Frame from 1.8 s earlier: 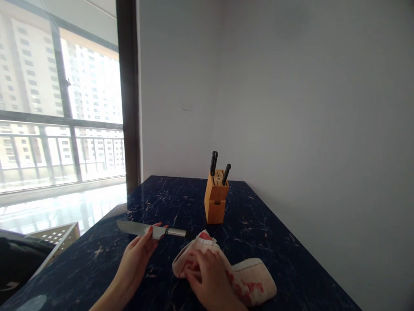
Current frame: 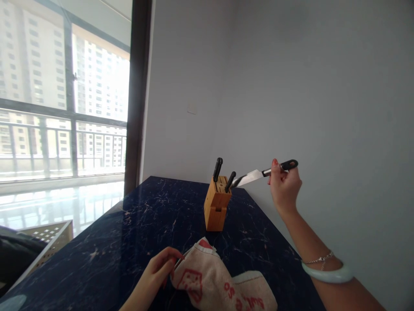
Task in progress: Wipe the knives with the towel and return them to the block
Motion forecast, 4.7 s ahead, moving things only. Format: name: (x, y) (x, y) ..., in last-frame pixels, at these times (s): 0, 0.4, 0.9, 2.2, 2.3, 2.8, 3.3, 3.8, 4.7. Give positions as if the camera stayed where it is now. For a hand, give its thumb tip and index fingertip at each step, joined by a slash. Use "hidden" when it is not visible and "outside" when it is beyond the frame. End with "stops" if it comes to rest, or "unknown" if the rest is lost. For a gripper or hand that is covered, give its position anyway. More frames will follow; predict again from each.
black-handled kitchen knife: (264, 174) (252, 170) (233, 184) stops
pink towel with red pattern: (218, 280) (218, 280) (218, 280) (218, 280) (220, 287) (221, 282) (223, 286) (210, 288) (203, 290)
left hand: (180, 258)/(183, 260) (176, 254)/(180, 256) (175, 254)/(180, 255) (160, 279)/(184, 257) (163, 282)/(187, 264) (176, 264)/(183, 262) (173, 245)/(174, 244) (174, 246)/(173, 248) (164, 258)/(160, 259)
right hand: (274, 163)/(276, 170) (256, 160)/(259, 165) (239, 168)/(238, 170) outside/(255, 287) (271, 309)/(255, 289) (272, 281)/(264, 278) (267, 274)/(259, 276) (250, 276)/(247, 279) (249, 293)/(252, 294)

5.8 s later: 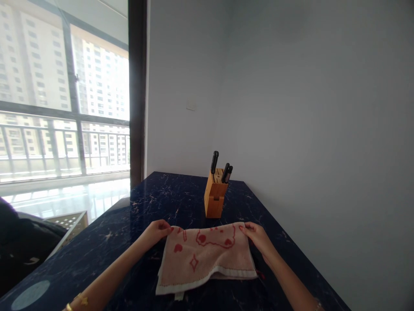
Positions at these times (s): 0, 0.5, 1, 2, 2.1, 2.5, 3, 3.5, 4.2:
pink towel with red pattern: (207, 253) (208, 251) (208, 249) (209, 244) (209, 244) (210, 243) (212, 243) (214, 243) (221, 243)
left hand: (174, 228)/(170, 231) (181, 226)/(175, 230) (183, 218)/(177, 223) (180, 215)/(178, 217) (179, 215)/(178, 218) (174, 254)/(180, 249) (165, 252)/(176, 250) (171, 237)/(183, 224) (196, 238)/(201, 234)
right hand: (240, 226)/(238, 227) (240, 236)/(240, 236) (241, 234)/(242, 236) (244, 239)/(242, 236) (244, 239)/(244, 236) (243, 256)/(241, 255) (257, 267)/(252, 269) (254, 241)/(253, 242) (250, 239)/(252, 243)

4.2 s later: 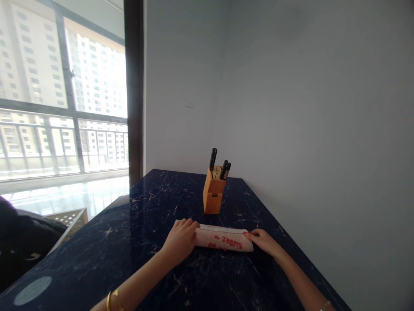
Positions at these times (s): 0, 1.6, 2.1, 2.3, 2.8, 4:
black-handled kitchen knife: (226, 173) (226, 173) (226, 173) (226, 173) hidden (246, 179)
pink towel with red pattern: (219, 238) (183, 235) (190, 234) (200, 238) hidden (234, 226)
wooden knife block: (214, 192) (214, 192) (214, 192) (214, 192) hidden (233, 195)
left hand: (194, 233)/(199, 229) (203, 253)/(207, 249) (187, 215)/(184, 218) (194, 207)/(194, 208) unknown
right hand: (247, 234)/(249, 238) (181, 211)/(184, 209) (205, 236)/(211, 241) (218, 242)/(223, 243) unknown

